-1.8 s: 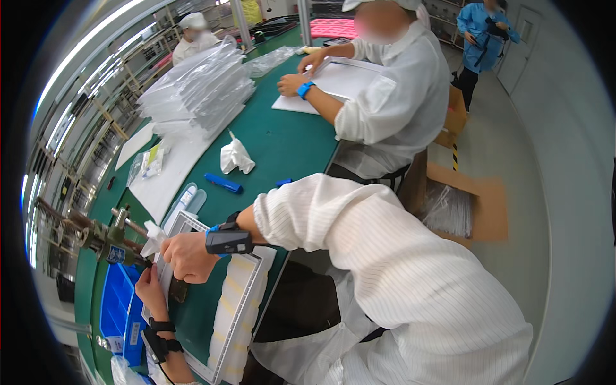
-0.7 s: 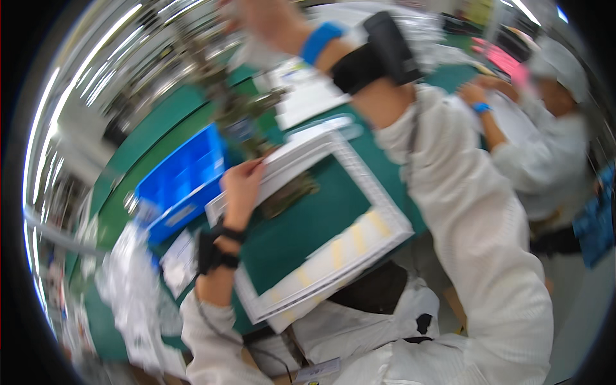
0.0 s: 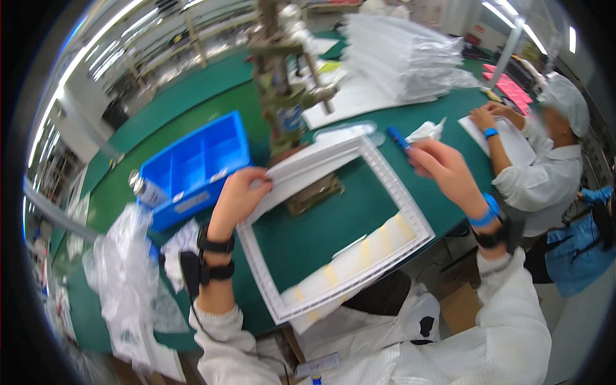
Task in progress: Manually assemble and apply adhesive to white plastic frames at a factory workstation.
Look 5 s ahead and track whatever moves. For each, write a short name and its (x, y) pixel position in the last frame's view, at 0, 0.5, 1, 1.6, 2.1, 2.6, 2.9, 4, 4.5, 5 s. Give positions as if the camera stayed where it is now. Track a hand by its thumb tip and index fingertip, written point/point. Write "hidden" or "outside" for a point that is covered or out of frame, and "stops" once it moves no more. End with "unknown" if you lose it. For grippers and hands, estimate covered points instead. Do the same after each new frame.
white rectangular plastic frame: (332, 226) (329, 226) (352, 241) (398, 248) (406, 247) (385, 254) (379, 262) (381, 238) (403, 236) (376, 254)
small black piece: (268, 179) (270, 177) (287, 195) (330, 255) (341, 268) (355, 284) hidden hidden hidden hidden
left hand: (270, 185)/(266, 179) (270, 183)/(268, 180) (284, 202)/(280, 197) (310, 258)/(325, 238) (325, 274)/(342, 261) (351, 296)/(363, 298) (340, 323)/(367, 315) (309, 341)/(312, 333) (315, 320)/(316, 316) (290, 325)/(293, 320)
right hand: (418, 154)/(412, 155) (429, 225)/(422, 216) (461, 241)/(454, 229) (509, 280)/(506, 253) (512, 285)/(510, 258) (507, 264)/(499, 246) (507, 261)/(496, 244) (464, 158)/(447, 154) (490, 173)/(470, 163) (397, 134)/(383, 142)

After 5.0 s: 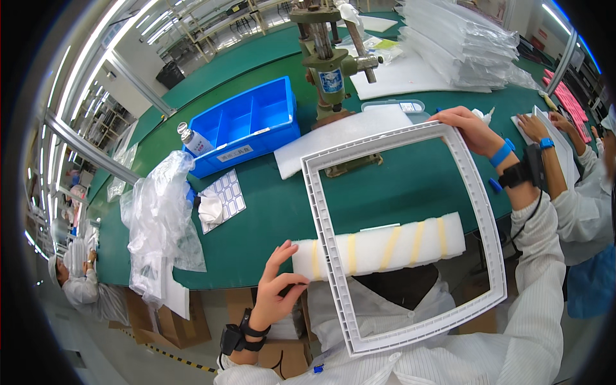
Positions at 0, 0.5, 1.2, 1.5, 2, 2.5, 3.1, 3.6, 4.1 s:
white rectangular plastic frame: (402, 233) (370, 203) stops
cloth-wrapped press lever: (350, 17) (350, 17) (350, 17) (350, 17) (350, 17) (349, 12) (379, 36) (396, 49) (409, 57)
left hand: (300, 283)/(304, 280) (279, 199)/(279, 192) (337, 124)/(333, 121) (336, 123)/(329, 119) stops
right hand: (441, 114)/(428, 121) (391, 105)/(384, 113) (409, 125)/(409, 113) (413, 131)/(415, 118) outside/(372, 4) outside outside outside outside

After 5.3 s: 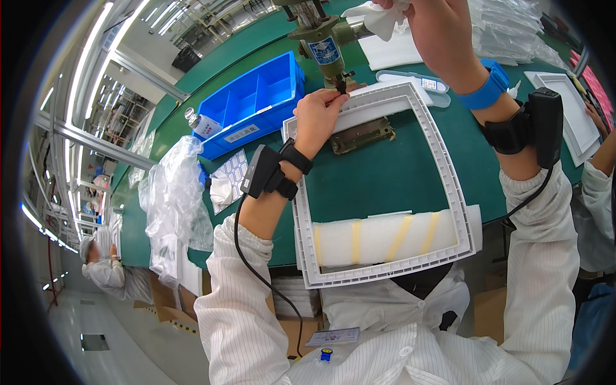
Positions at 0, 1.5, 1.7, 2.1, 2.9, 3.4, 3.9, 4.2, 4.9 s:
cloth-wrapped press lever: (380, 17) (389, 55) (388, 53) (382, 29) (384, 15) (382, 44) (385, 46) (390, 48) (383, 46)
right hand: outside (424, 100)/(416, 98) (424, 97)/(416, 96) (410, 14)/(402, 29) outside (427, 37)/(411, 48) (425, 53)/(412, 62) (425, 66)/(412, 73) (420, 33)/(412, 48)

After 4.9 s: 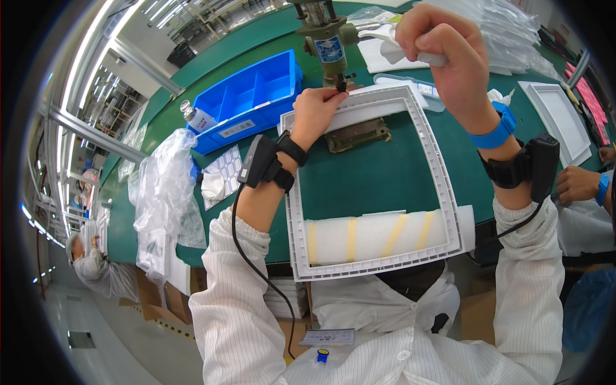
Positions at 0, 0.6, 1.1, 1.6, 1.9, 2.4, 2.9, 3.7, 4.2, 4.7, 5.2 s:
white rectangular plastic frame: (369, 181) (369, 181) (370, 181) (369, 182) (369, 181) (357, 194) (355, 192) (369, 183) (374, 179) (373, 179) (349, 187)
cloth-wrapped press lever: (391, 47) (393, 57) (395, 59) (396, 43) (395, 40) hidden hidden (397, 63) (400, 75) (398, 79) (390, 76)
small black piece: (343, 90) (343, 91) (343, 91) (343, 90) (343, 90) (335, 92) (327, 93) (341, 93) (353, 90) (352, 90) (328, 93)
left hand: (347, 95)/(340, 95) (347, 96)/(340, 95) (344, 95)/(340, 93) (346, 96)/(339, 95) (346, 95)/(338, 94) (332, 96)/(327, 98) (332, 96)/(327, 96) (345, 96)/(337, 95) (354, 97)/(349, 94) (353, 97)/(349, 96) (332, 96)/(325, 101)
right hand: (427, 37)/(418, 51) (428, 106)/(422, 102) (427, 113)/(419, 111) (427, 85)/(430, 99) (422, 73)/(429, 93) (397, 72)/(398, 89) (394, 54)/(394, 77) (427, 118)/(425, 124) (426, 134)/(431, 129) (414, 144)/(420, 136) (387, 144)/(398, 145)

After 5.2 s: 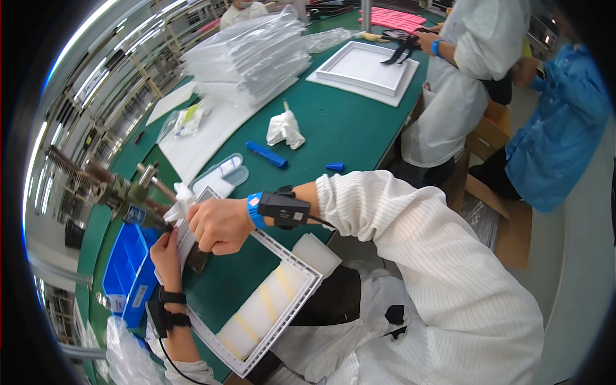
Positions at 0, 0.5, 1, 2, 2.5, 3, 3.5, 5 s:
white rectangular plastic frame: (236, 284) (228, 282) (226, 282) (227, 286) (243, 281) (244, 280) (242, 279) (244, 259)
cloth-wrapped press lever: (180, 199) (182, 201) (179, 200) (183, 202) (177, 205) (175, 207) (171, 211) (149, 137)
small black piece: (170, 229) (167, 230) (166, 231) (170, 228) (172, 227) (171, 227) (173, 226) (182, 215)
left hand: (173, 230)/(173, 235) (171, 231)/(174, 235) (171, 232)/(173, 233) (172, 230)/(173, 234) (175, 229)/(174, 231) (175, 228)/(174, 229) (176, 228)/(174, 228) (184, 218)/(183, 217)
right hand: (214, 248)/(221, 242) (209, 246)/(217, 243) (213, 248)/(215, 241) (214, 250)/(215, 244) (219, 244)/(221, 236) (216, 246)/(219, 240) (214, 245)/(218, 239) (146, 117)/(147, 109)

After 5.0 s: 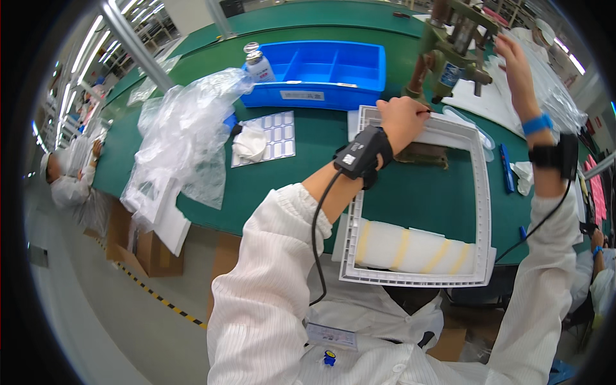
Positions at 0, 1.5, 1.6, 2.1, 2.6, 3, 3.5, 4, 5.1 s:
white rectangular plastic frame: (422, 194) (420, 205) (426, 211) (463, 281) (445, 253) (436, 212) (428, 193) (428, 184) (394, 186)
cloth-wrapped press lever: (498, 60) (480, 23) stops
small black piece: (427, 112) hidden hidden (380, 175) (355, 173) (332, 158) (339, 150) (345, 142) (307, 131)
left hand: (427, 115)/(423, 112) (370, 100)/(365, 101) (368, 106)/(364, 105) (382, 167)/(387, 171) (350, 179)/(361, 164) (332, 159)/(333, 152) (334, 144)/(335, 135) (341, 136)/(344, 135) (301, 130)/(310, 127)
right hand: (499, 44)/(494, 36) (478, 269)/(479, 252) (484, 272)/(480, 255) (527, 279)/(514, 267) (534, 218)/(518, 215) (514, 167)/(501, 167) (495, 147)/(485, 149) (490, 137)/(481, 141) (578, 107)/(573, 104)

